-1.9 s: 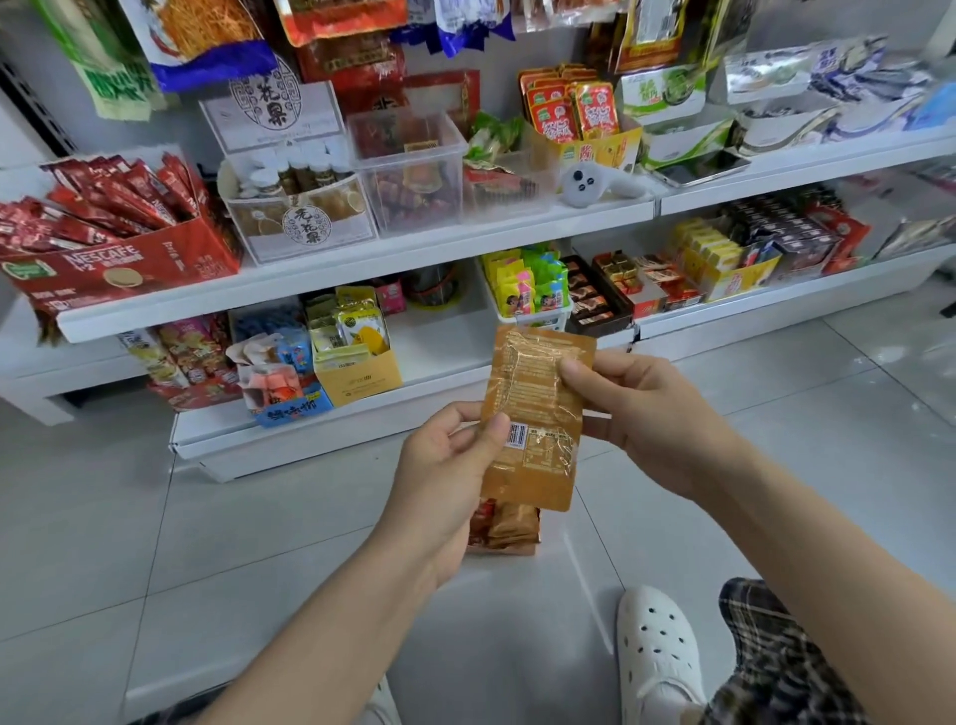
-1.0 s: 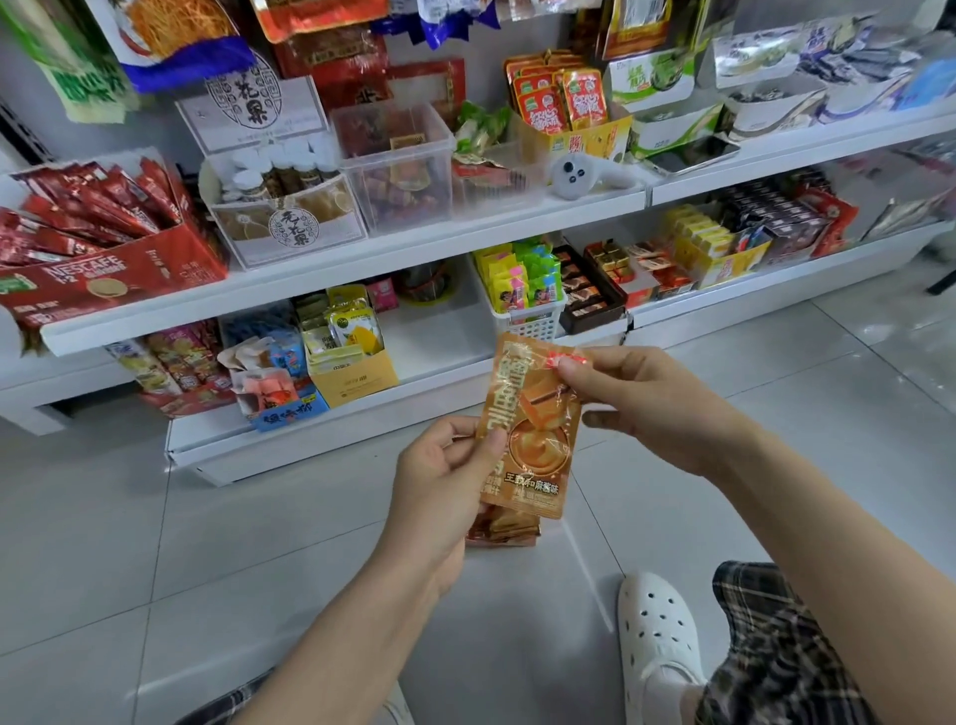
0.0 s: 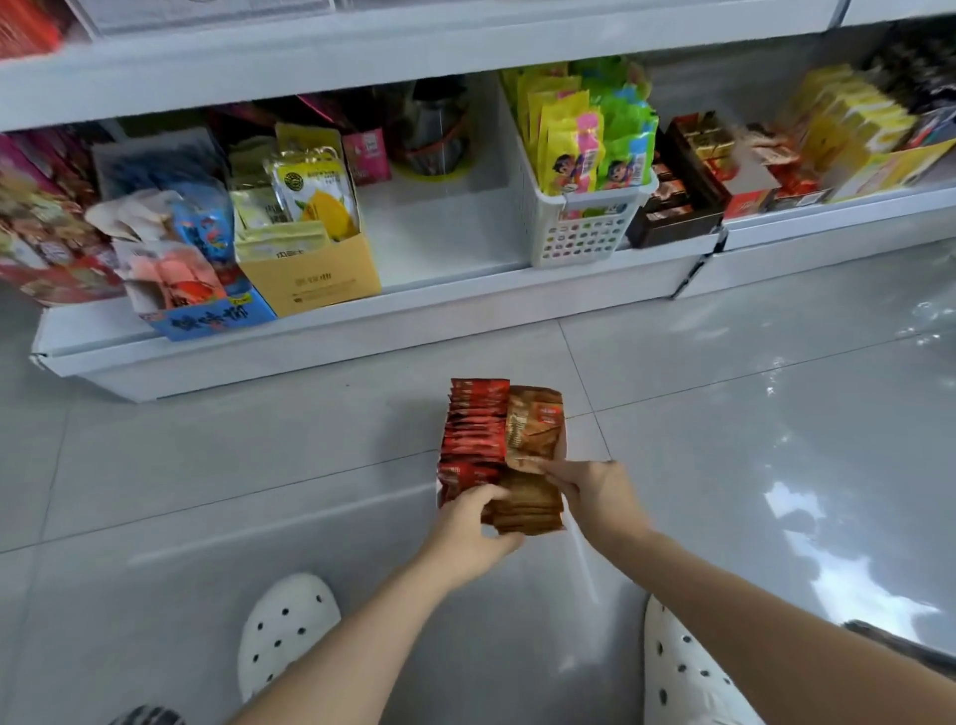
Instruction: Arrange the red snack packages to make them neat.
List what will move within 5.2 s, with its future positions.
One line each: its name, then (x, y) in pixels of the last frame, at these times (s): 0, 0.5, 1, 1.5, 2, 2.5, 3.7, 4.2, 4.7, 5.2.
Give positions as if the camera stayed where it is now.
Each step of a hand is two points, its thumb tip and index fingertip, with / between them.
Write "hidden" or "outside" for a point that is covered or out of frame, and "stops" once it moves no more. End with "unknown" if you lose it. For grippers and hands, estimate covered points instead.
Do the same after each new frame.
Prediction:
brown snack packet: (535, 426) (535, 426) (535, 426) (530, 419) (579, 409) (721, 462) (921, 432) (745, 396) (863, 373) (745, 388)
left hand: (524, 538)/(517, 496) (523, 526)/(514, 457) (526, 512)/(533, 469) (533, 511)/(528, 466) (543, 527)/(534, 472) (643, 501)/(647, 426) (666, 344)/(797, 444) (674, 443)/(676, 387) (653, 340)/(761, 415) (654, 402)/(674, 388)
right hand: (547, 468)/(531, 467) (568, 480)/(543, 461) (567, 428)/(555, 409) (551, 432)/(544, 434) (601, 374)/(597, 380) (806, 296)/(773, 322) outside/(868, 270) outside/(788, 239) (953, 243)/(850, 264) outside/(860, 182)

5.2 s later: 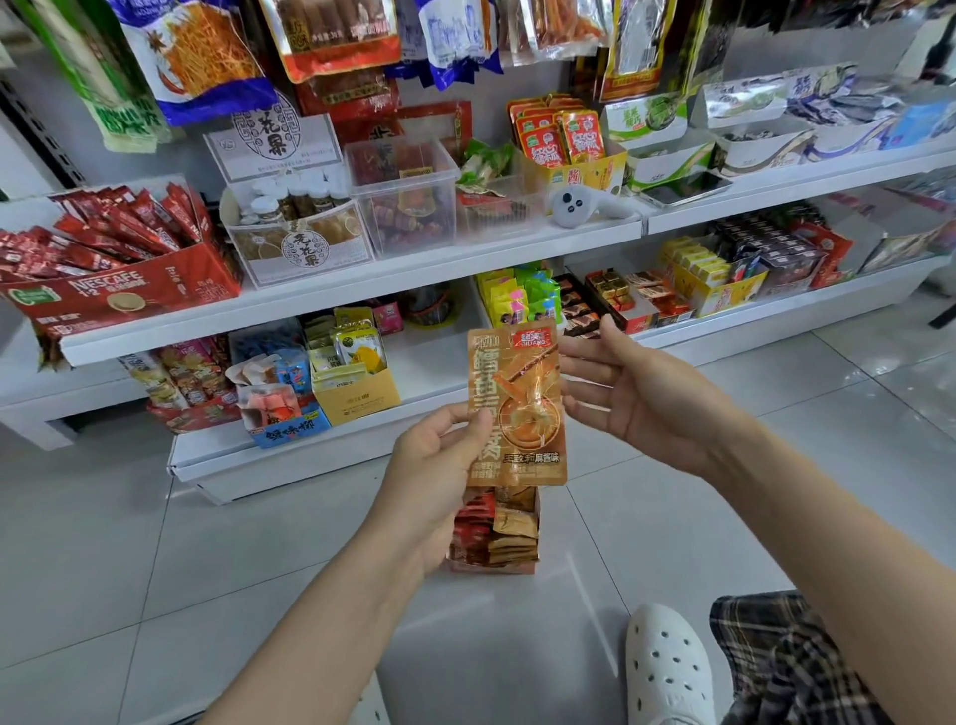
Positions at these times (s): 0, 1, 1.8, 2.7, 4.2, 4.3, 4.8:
brown snack packet: (517, 407) (526, 480) (516, 519) (516, 509) hidden hidden hidden
brown snack packet: hidden hidden (513, 484) (513, 484) (550, 443) (552, 435) (565, 433)
left hand: (493, 414)/(503, 411) (493, 556)/(503, 535) (504, 548)/(508, 516) (518, 547)/(516, 518) (525, 475)/(531, 440) (526, 470)/(531, 433) (573, 418)/(608, 438)
right hand: (596, 317)/(547, 347) (546, 473)/(536, 488) (545, 521)/(519, 517) (526, 486)/(524, 483) (586, 363)/(599, 393) (591, 354)/(603, 386) (561, 366)/(532, 367)

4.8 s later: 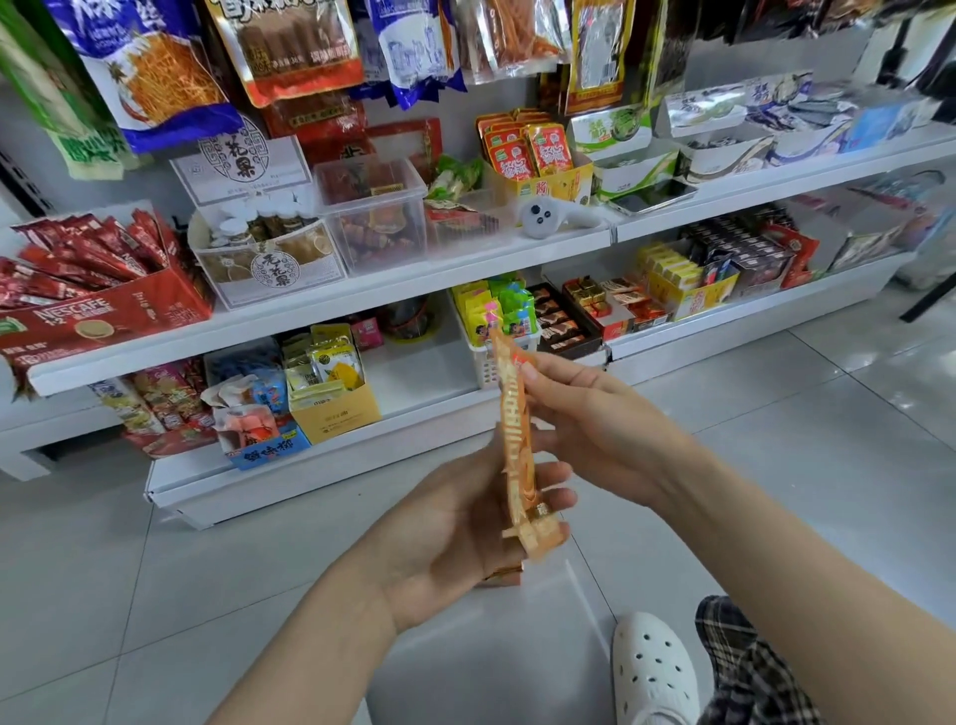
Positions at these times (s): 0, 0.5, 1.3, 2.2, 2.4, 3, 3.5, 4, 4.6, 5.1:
brown snack packet: (520, 445) (523, 417) (511, 424) (518, 473) (498, 482) (501, 521) (497, 517) (497, 517) hidden hidden
brown snack packet: hidden hidden hidden hidden hidden (491, 488) (493, 490) (498, 462) (500, 454) (494, 446)
left hand: (522, 431)/(563, 449) (494, 416)/(508, 407) (491, 422)/(492, 417) (473, 571)/(484, 542) (496, 565)/(500, 532) (492, 536)/(489, 502) (491, 548)/(495, 521) (499, 551)/(500, 517) (488, 481)/(488, 457) (471, 496)/(472, 462)
right hand: (516, 379)/(489, 380) (551, 352)/(526, 367) (567, 311)/(517, 353) (540, 462)/(539, 472) (520, 476)/(517, 483) (514, 530)/(495, 521) (510, 492)/(505, 479) (528, 442)/(525, 447) (504, 386)/(513, 392) (519, 368)/(508, 390)

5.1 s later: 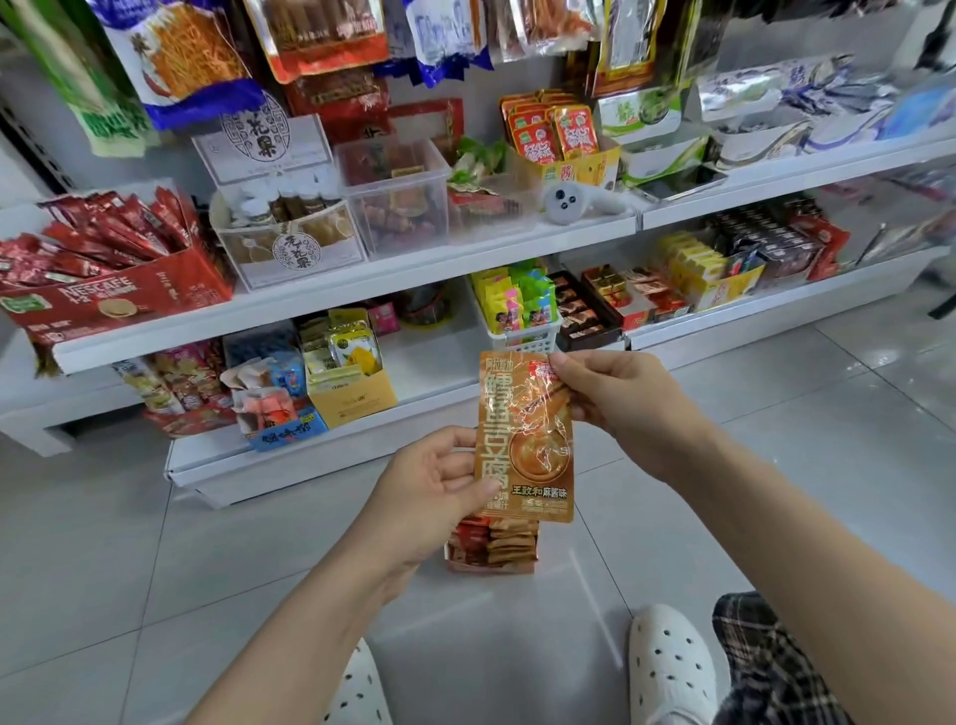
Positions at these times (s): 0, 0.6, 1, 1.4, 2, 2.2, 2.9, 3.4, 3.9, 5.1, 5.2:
brown snack packet: (526, 435) (528, 433) (528, 417) (530, 432) (591, 419) (582, 454) (507, 469) (511, 496) hidden hidden hidden
left hand: (499, 485)/(500, 450) (507, 449)/(511, 448) (489, 413)/(521, 429) (509, 439)/(514, 434) (448, 497)/(458, 474) (501, 558)/(493, 528) (519, 557)/(509, 517) (511, 538)/(505, 491) (504, 514)/(508, 507) (508, 523)/(508, 506) (512, 524)/(508, 506)
right hand: (551, 357)/(538, 379) (561, 323)/(513, 367) (550, 355)/(529, 372) (559, 323)/(518, 345) (602, 378)/(600, 379) (597, 426)/(601, 429) (526, 477)/(503, 469) (533, 515)/(506, 504) (534, 477)/(522, 464) (519, 491)/(522, 490) (526, 486)/(525, 489)

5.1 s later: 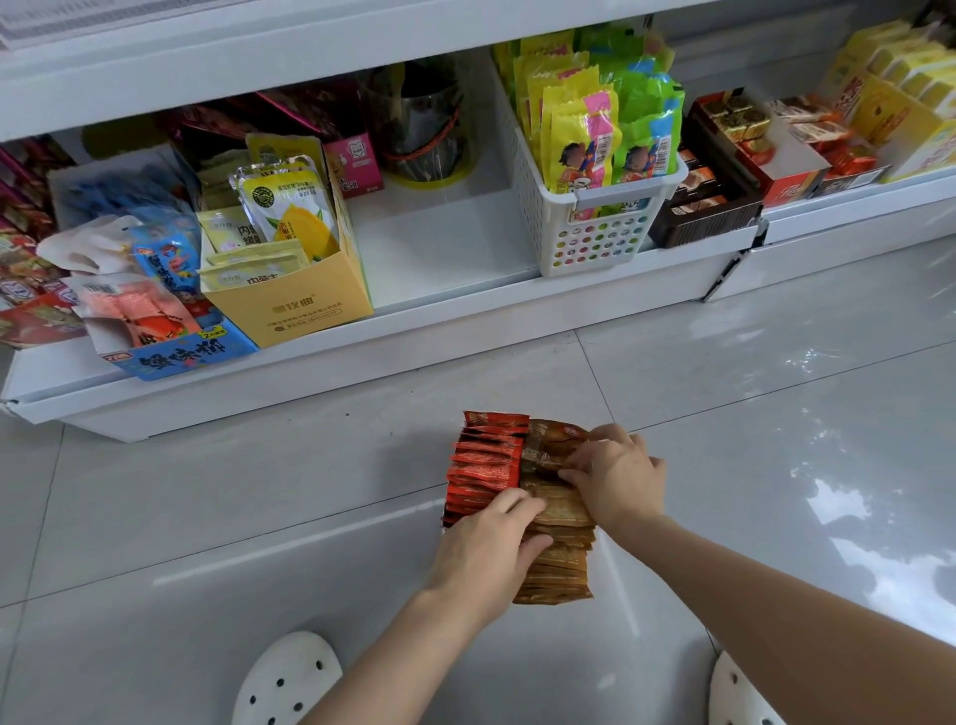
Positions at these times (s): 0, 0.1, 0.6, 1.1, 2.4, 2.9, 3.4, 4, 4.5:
brown snack packet: (553, 454) (552, 457) (611, 404) outside hidden hidden hidden (851, 485) (563, 488)
left hand: (548, 523)/(547, 488) (555, 525)/(546, 489) (540, 524)/(552, 493) (801, 551)/(728, 458) unknown
right hand: (562, 460)/(564, 455) (573, 454)/(570, 456) (656, 377)/(663, 386) outside unknown

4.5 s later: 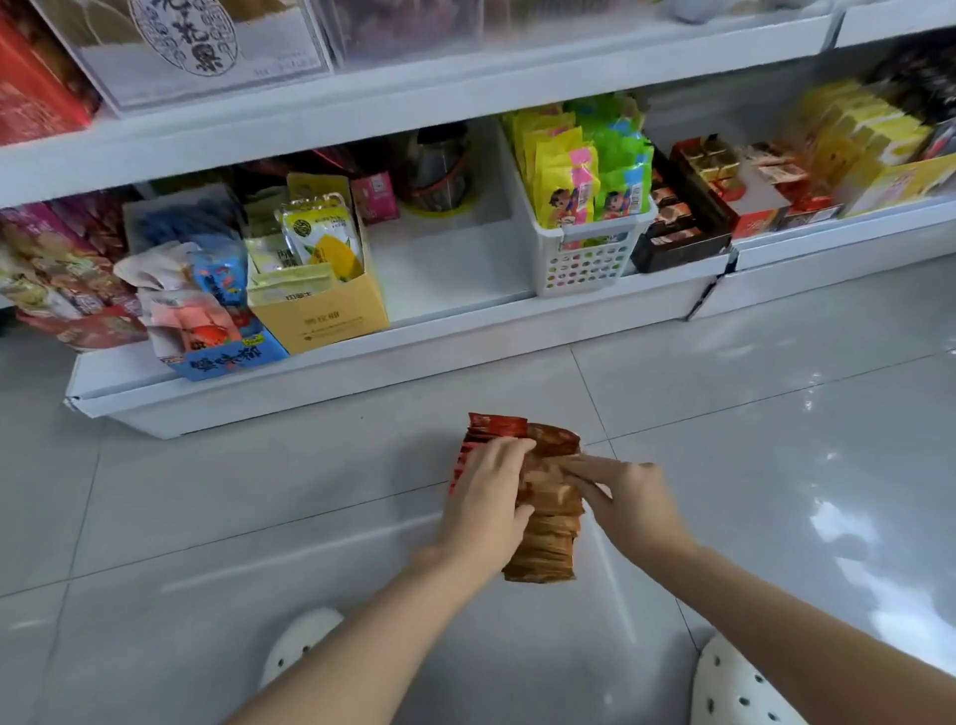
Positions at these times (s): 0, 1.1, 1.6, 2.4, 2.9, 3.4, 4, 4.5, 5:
brown snack packet: (553, 441) (580, 401) (622, 417) (699, 500) (735, 708) (611, 437) (691, 451) (624, 452) (563, 448)
left hand: (531, 497)/(533, 439) (521, 493)/(535, 479) (531, 475)/(544, 474) outside/(693, 628) unknown
right hand: (570, 479)/(556, 467) (618, 384)/(616, 392) (662, 384)/(653, 391) (905, 267)/(800, 333) (865, 279)/(763, 373) (750, 290)/(660, 311) (705, 292)/(596, 303) (675, 357)/(662, 401) (595, 432)/(577, 430)

